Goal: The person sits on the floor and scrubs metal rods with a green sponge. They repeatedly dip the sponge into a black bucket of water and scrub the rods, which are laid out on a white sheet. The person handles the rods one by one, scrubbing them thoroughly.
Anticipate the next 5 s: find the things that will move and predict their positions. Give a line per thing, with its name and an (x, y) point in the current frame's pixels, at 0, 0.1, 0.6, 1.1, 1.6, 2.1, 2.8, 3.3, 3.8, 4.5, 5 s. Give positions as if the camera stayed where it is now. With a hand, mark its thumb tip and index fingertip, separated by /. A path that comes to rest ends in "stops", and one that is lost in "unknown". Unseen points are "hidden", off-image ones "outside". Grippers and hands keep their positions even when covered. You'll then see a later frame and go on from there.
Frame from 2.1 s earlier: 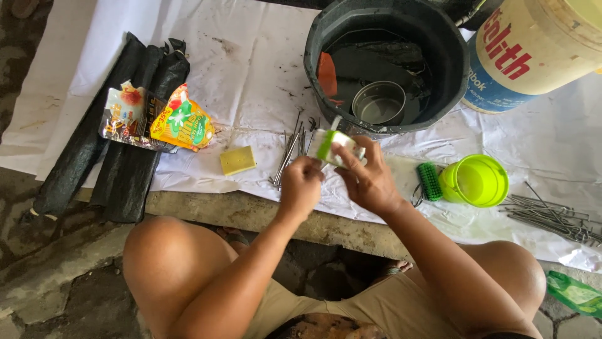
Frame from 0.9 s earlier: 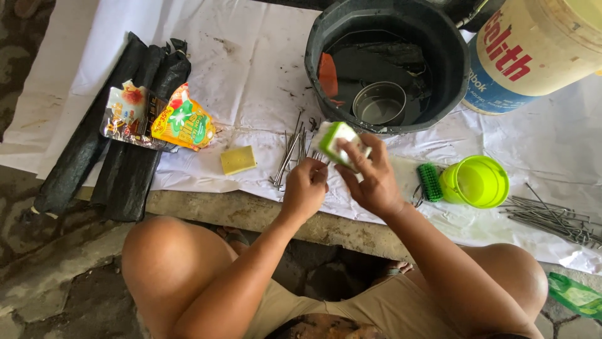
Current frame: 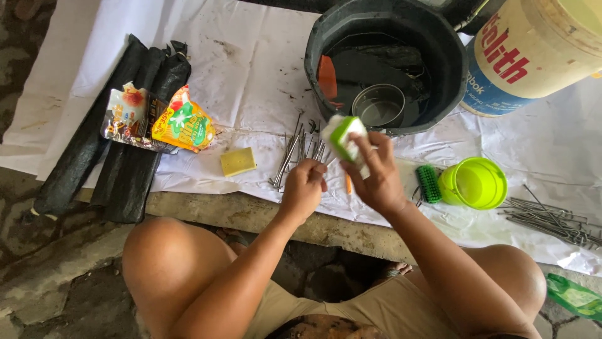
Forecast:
green and white scrub brush: (347, 140) (337, 147) (334, 148) (334, 145) (339, 144) (340, 144) (342, 142) (340, 141) (344, 146) (360, 127) (349, 134)
left hand: (322, 167)/(328, 171) (324, 166)/(328, 170) (319, 165)/(327, 171) (317, 161)/(323, 165) (318, 165)/(324, 168) (317, 169)/(323, 171) (316, 169)/(317, 171) (316, 169)/(317, 171) (314, 167)/(313, 169) (319, 171)/(322, 173) (311, 164)/(313, 166)
right hand: (344, 160)/(351, 135) (336, 166)/(340, 143) (336, 167)/(335, 144) (341, 164)/(344, 139) (342, 162)/(338, 142) (343, 166)/(338, 141) (341, 162)/(341, 136) (343, 161)/(340, 138) (344, 164)/(341, 138) (355, 149)/(364, 120) (350, 154)/(351, 132)

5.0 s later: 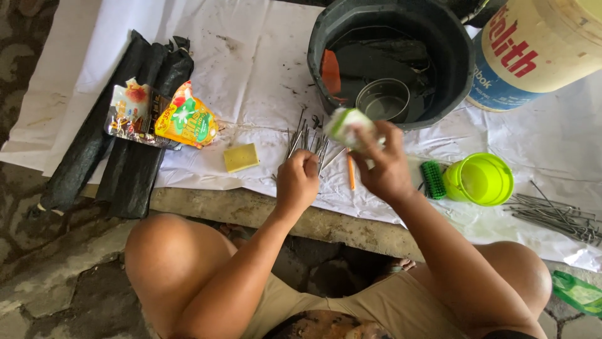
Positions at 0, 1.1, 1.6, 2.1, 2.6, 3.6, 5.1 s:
green and white scrub brush: (352, 131) (349, 136) (355, 134) (351, 134) (344, 138) (369, 132) (345, 142)
hooked metal rod: (324, 148) (323, 145) (328, 142) (326, 136) (325, 140) (338, 156) (328, 151)
right hand: (352, 151)/(354, 129) (348, 156)/(354, 128) (354, 155)/(357, 128) (350, 156)/(356, 129) (344, 161)/(349, 135) (375, 140)/(378, 118) (343, 161)/(357, 133)

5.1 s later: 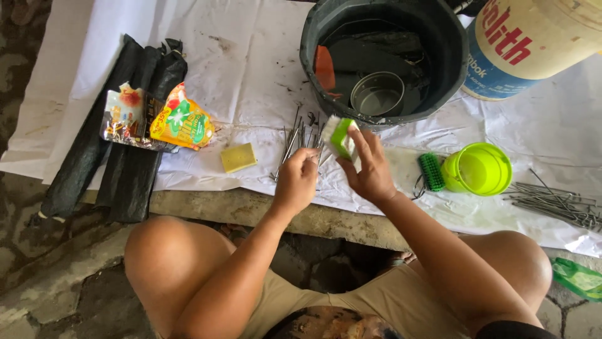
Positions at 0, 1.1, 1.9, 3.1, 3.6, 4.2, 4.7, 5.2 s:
green and white scrub brush: (341, 137) (361, 120) (372, 114) (351, 132) (348, 136) (370, 116) (362, 117) (343, 127)
hooked metal rod: (324, 147) (327, 138) (333, 141) (325, 135) (325, 141) (332, 135) (334, 149) (328, 145)
right hand: (340, 157)/(353, 128) (356, 141)/(375, 111) (362, 138)/(376, 109) (347, 153)/(366, 115) (346, 154)/(357, 123) (360, 139)/(385, 110) (351, 140)/(373, 110) (347, 147)/(349, 119)

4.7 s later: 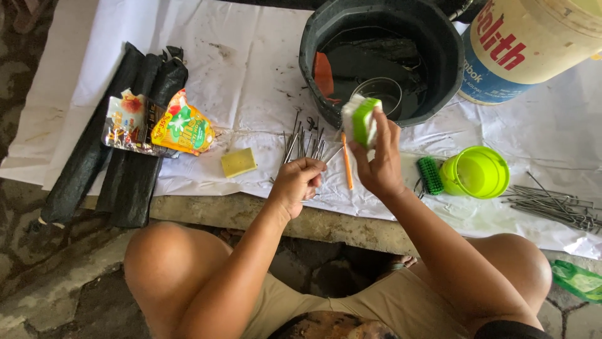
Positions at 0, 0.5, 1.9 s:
green and white scrub brush: (362, 121) (344, 132) (342, 137)
hooked metal rod: (334, 153) (329, 149) (320, 127)
left hand: (321, 164)/(324, 166) (323, 167)/(324, 172) (310, 151)/(323, 159)
right hand: (351, 145)/(373, 115) (347, 151)/(349, 124) (340, 158)/(351, 126)

